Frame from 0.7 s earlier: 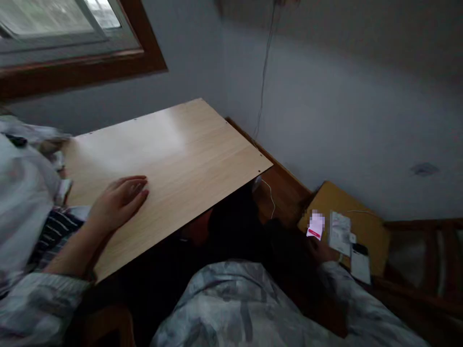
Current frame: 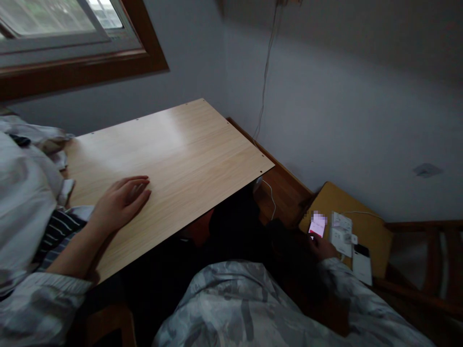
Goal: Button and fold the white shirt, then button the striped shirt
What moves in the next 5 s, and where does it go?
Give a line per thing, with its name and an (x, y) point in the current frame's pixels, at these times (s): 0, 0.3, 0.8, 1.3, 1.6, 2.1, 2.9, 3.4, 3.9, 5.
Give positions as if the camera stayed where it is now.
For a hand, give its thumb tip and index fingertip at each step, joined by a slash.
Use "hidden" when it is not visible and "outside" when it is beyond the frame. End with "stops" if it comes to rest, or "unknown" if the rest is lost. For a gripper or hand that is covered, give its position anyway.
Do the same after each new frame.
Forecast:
white shirt: (22, 198) (22, 198) (22, 198) (22, 198) (22, 198) (22, 198) (22, 198) (22, 198) hidden (104, 187)
left hand: (147, 192)/(147, 183) (146, 195)/(149, 188) (136, 179)/(134, 173) (137, 180)/(133, 168) (137, 179)/(134, 168) (137, 178)/(134, 168) (136, 178)/(136, 169) (94, 180)/(88, 170) unknown
right hand: (309, 236)/(307, 237) (287, 201)/(281, 201) (156, 166)/(145, 156) (155, 175)/(151, 160) (153, 174)/(150, 159) (150, 173)/(149, 157) (152, 173)/(150, 158) (155, 172)/(153, 159) (156, 173)/(154, 160) (136, 149)/(139, 147)

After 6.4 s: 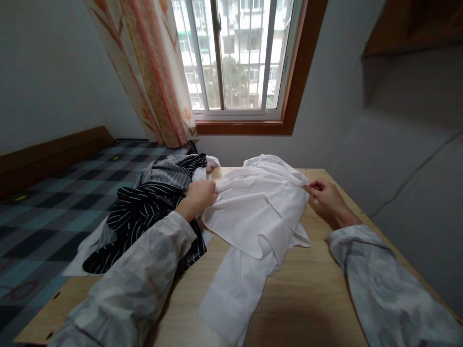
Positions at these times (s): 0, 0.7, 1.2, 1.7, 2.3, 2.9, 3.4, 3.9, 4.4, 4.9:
white shirt: (257, 217) (257, 229) (254, 231) (252, 238) (256, 244) (255, 246) (254, 246) (250, 248) (251, 248) (250, 252)
left hand: (216, 192)/(213, 193) (241, 202)/(236, 202) (240, 193)/(235, 190) (228, 201)/(227, 198) (233, 192)/(234, 192) (240, 189)/(240, 187) (242, 193)/(244, 188) (241, 191)/(246, 188) (244, 193)/(249, 190) (249, 194)/(251, 191)
right hand: (302, 185)/(308, 188) (273, 191)/(278, 195) (270, 183)/(275, 179) unknown

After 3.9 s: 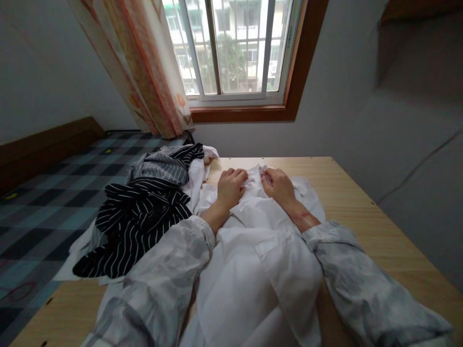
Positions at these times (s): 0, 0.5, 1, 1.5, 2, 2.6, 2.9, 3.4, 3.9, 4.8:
left hand: (243, 185)/(248, 181) (247, 187)/(252, 183) (251, 188)/(254, 185) (249, 186)/(251, 181) (251, 186)/(249, 185) (252, 187)/(254, 182) (254, 187)/(254, 187) (255, 186)/(254, 186) (255, 183)/(254, 185) (255, 182)/(252, 186)
right hand: (263, 175)/(261, 176) (258, 182)/(255, 175) (257, 184)/(256, 178) (261, 181)/(259, 184) (260, 184)/(259, 180) (261, 186)/(256, 180) (259, 184)/(257, 182) (258, 185)/(257, 176) (256, 184)/(253, 181) (256, 184)/(254, 183)

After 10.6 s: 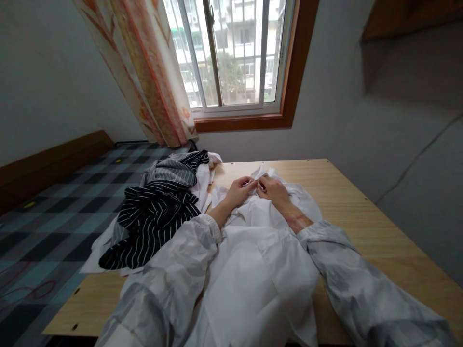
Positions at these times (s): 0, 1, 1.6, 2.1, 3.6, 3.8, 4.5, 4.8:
left hand: (259, 182)/(256, 186) (256, 181)/(254, 184) (255, 181)/(254, 183) (257, 181)/(256, 182) (254, 177)/(252, 182) (248, 172)/(246, 174) (250, 192)/(242, 189) (242, 182)/(244, 181)
right hand: (258, 186)/(258, 186) (255, 185)/(255, 186) (252, 186)/(254, 188) (253, 185)/(255, 186) (259, 186)/(256, 177) (259, 187)/(258, 185) (276, 182)/(276, 185) (270, 177)/(274, 178)

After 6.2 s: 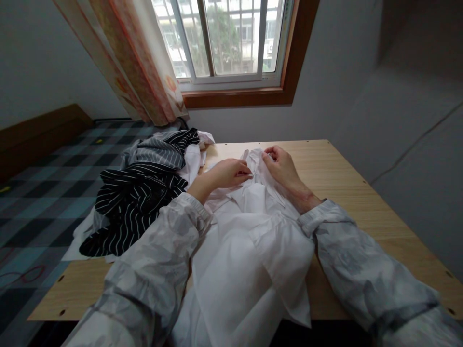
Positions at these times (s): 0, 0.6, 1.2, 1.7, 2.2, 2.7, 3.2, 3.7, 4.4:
left hand: (250, 179)/(252, 182) (249, 175)/(246, 177) (247, 170)/(247, 171) (249, 172)/(248, 173) (256, 160)/(250, 171) (255, 162)/(253, 164) (257, 163)/(255, 166) (256, 164)/(254, 165) (251, 166)/(253, 169)
right hand: (264, 154)/(262, 156) (254, 169)/(252, 170) (250, 168)/(251, 169) (254, 171)/(254, 170) (256, 168)/(254, 169) (253, 164)/(256, 165) (255, 166)/(256, 169) (256, 166)/(255, 169) (254, 169)/(256, 174)

